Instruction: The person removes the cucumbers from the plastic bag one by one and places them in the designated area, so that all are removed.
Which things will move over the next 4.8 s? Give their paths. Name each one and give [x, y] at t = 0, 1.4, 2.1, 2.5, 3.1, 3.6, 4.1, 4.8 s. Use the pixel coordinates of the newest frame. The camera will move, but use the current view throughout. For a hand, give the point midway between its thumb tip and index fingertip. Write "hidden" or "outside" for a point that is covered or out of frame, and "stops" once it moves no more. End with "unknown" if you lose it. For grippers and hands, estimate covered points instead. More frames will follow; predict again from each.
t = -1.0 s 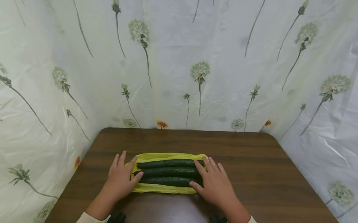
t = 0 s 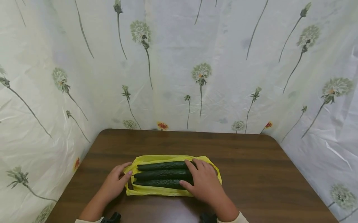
long slender green cucumber: [172, 175] [172, 175] [173, 175] [173, 174] [173, 174] [173, 174] [173, 173] [178, 168]
right hand: [189, 169] [178, 173] [178, 173] [178, 172] [178, 173] [179, 172] [179, 171] [183, 168]

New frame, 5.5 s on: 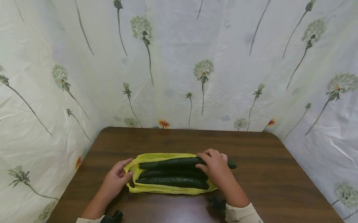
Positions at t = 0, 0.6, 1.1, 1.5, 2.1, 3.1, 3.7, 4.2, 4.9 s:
long slender green cucumber: [197, 162] [209, 162] [215, 162] [223, 160] [235, 161] [249, 165] [252, 165] stops
right hand: [202, 161] [213, 160] [219, 160] [227, 160] [237, 160] [249, 162] [252, 162] [252, 164] [248, 160]

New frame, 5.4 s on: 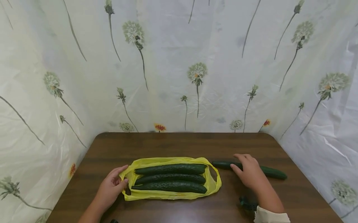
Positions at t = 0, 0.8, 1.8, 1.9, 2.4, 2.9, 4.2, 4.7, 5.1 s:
right hand: [236, 159] [215, 159] [191, 163] [190, 163] [186, 163] [183, 165] [181, 168] stops

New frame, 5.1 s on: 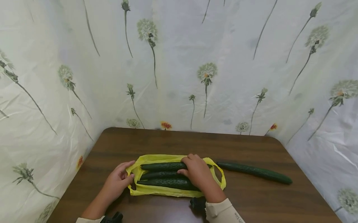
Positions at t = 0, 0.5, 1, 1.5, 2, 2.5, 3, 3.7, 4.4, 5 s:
dark green cucumber: [176, 167] [179, 166] [184, 166] [188, 166] [195, 165] [201, 165] [207, 165] [215, 166] [225, 170] [235, 171]
right hand: [186, 166] [189, 165] [193, 165] [198, 165] [205, 163] [211, 163] [216, 164] [223, 165] [234, 169] [243, 171]

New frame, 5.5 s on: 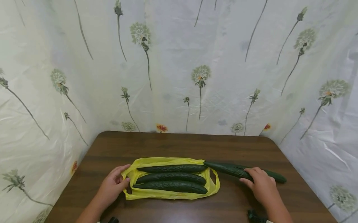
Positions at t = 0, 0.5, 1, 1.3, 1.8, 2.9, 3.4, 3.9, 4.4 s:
dark green cucumber: [239, 173] [247, 175] [252, 178] stops
right hand: [246, 173] [255, 175] [259, 178] [259, 177] [257, 176] [248, 166] [227, 163] [206, 168] [193, 174]

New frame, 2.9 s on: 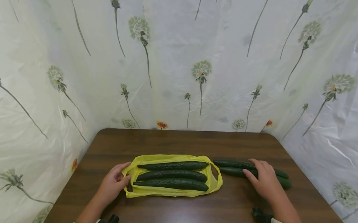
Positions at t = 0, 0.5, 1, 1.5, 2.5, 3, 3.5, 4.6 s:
right hand: [250, 163] [228, 161] [208, 166] [194, 171] [182, 180] [179, 182] stops

